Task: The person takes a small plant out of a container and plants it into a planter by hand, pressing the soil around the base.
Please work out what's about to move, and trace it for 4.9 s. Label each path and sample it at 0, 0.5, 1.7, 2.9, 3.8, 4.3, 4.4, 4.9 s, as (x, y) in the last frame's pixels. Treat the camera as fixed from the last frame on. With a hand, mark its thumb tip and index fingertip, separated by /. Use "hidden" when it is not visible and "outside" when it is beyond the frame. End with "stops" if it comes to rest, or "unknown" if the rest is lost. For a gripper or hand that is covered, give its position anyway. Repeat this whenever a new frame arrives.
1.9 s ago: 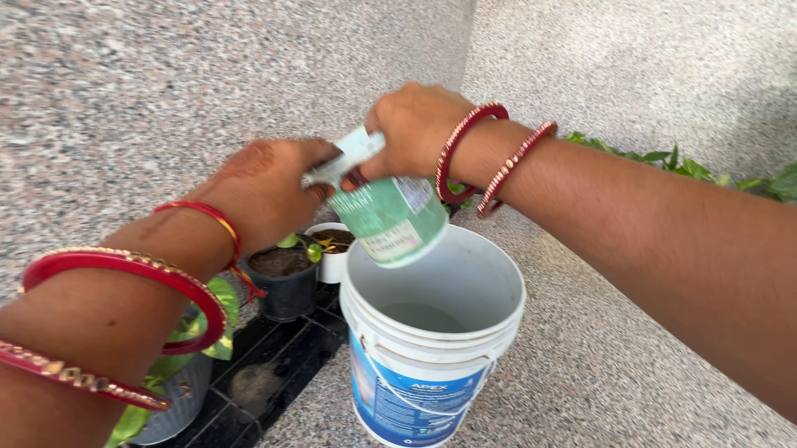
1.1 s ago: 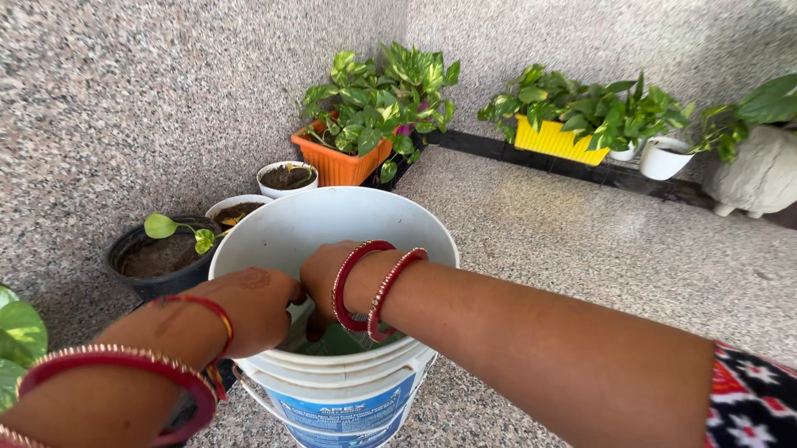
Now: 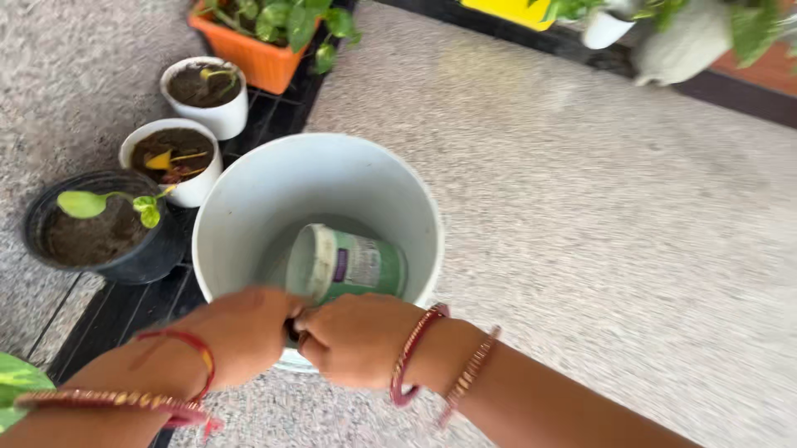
small green plastic tub with white rim: (349, 266) (349, 266) hidden outside hidden hidden hidden hidden
white bucket with blue label: (318, 243) (318, 243) (328, 232) outside hidden hidden hidden hidden
left hand: (289, 331)/(304, 329) (323, 319)/(304, 271) (402, 311)/(371, 287) outside unknown
right hand: (308, 348)/(317, 357) (371, 344)/(360, 338) (391, 274)/(385, 246) outside unknown

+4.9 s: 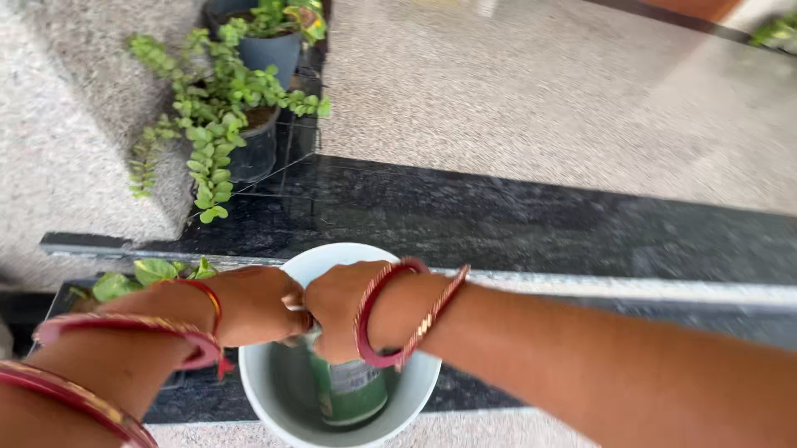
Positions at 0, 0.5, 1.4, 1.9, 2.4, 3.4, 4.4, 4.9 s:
small green plastic tub with white rim: (349, 381) (361, 283) (346, 345) (346, 345) hidden hidden hidden hidden
white bucket with blue label: (340, 348) (371, 282) (358, 331) stops
left hand: (302, 325)/(299, 322) (315, 321)/(326, 326) (123, 336)/(143, 322) (199, 320)/(216, 311) (195, 286)/(214, 271) (179, 283)/(194, 262) (173, 268)/(192, 248) (173, 257)/(199, 242)
right hand: (333, 344)/(337, 328) (319, 352)/(336, 359) (139, 341)/(142, 341) (225, 353)/(223, 328) (211, 316)/(217, 286) (224, 293)/(202, 272) (199, 292)/(191, 278) (185, 292)/(187, 283)

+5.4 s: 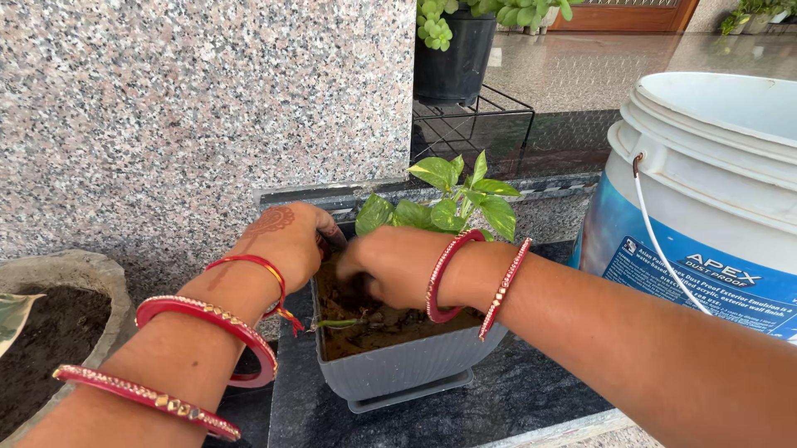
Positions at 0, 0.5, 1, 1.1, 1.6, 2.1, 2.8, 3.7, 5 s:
left hand: (307, 253)/(336, 239) (321, 256)/(341, 233) (314, 249)/(331, 233) (304, 243)/(333, 230) (324, 255)/(334, 251) (328, 342)/(322, 325) (330, 314)/(324, 293) (338, 286)/(328, 269) (355, 322)/(410, 276)
right hand: (371, 292)/(337, 279) (353, 327)/(355, 300) (347, 309)/(344, 289) (341, 280)/(332, 271) (364, 276)/(339, 276) (380, 330)/(345, 297) (343, 347)/(356, 296) (404, 275)/(377, 283) (459, 313)/(475, 289)

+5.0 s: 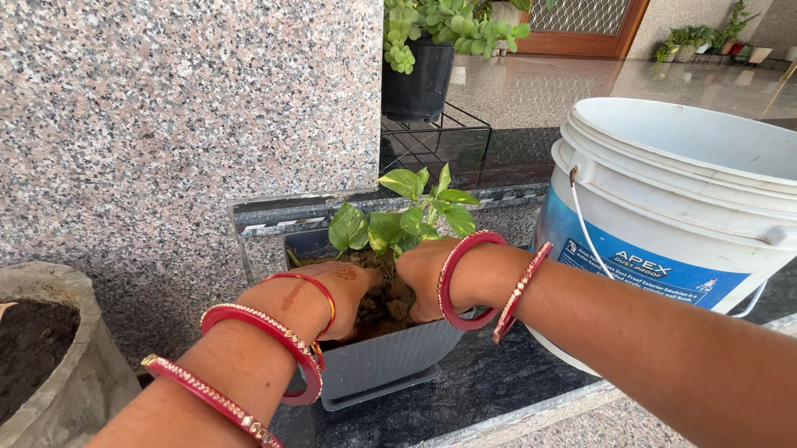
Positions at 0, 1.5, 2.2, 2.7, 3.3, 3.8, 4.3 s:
left hand: (320, 330)/(376, 286) (327, 282)/(346, 266) (321, 298)/(331, 288) (311, 301)/(328, 287) (284, 284)/(291, 283) (279, 284)/(294, 283) (285, 292)/(289, 291)
right hand: (420, 318)/(436, 296) (408, 266)/(383, 259) (405, 301)/(406, 284) (393, 287)/(384, 277) (363, 281)/(358, 271) (359, 278)/(350, 265) (338, 280)/(322, 269)

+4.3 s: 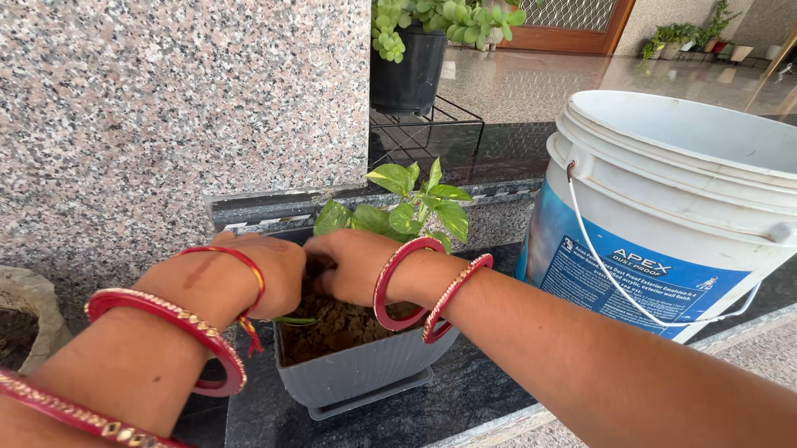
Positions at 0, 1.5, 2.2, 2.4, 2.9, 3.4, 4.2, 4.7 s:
left hand: (265, 298)/(270, 295) (341, 304)/(320, 294) (308, 278)/(307, 284) (301, 286)/(302, 287) (300, 275)/(305, 280) (336, 334)/(340, 310) (331, 319)/(373, 288) (314, 318)/(355, 281)
right hand: (322, 282)/(305, 271) (380, 285)/(391, 278) (362, 287)/(361, 278) (357, 318)/(333, 287) (376, 292)/(330, 280) (392, 284)/(367, 290) (432, 293)/(430, 293) (414, 300)/(409, 302)

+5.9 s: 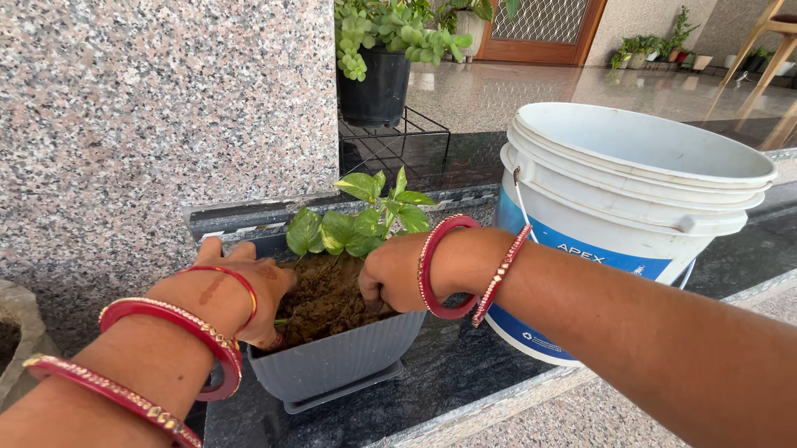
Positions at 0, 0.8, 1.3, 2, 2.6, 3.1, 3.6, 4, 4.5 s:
left hand: (268, 345)/(281, 294) (273, 311)/(302, 310) (230, 303)/(244, 305) (249, 296)/(263, 295) (249, 292)/(262, 288) (258, 280)/(281, 268) (264, 288)/(293, 279) (269, 272)/(274, 260) (271, 273)/(273, 266)
right hand: (401, 292)/(378, 309) (358, 308)/(320, 323) (333, 297)/(307, 287) (350, 271)/(349, 273) (367, 285)/(371, 282) (340, 296)/(332, 278) (336, 285)/(327, 280) (298, 281)/(287, 280) (314, 277)/(300, 276)

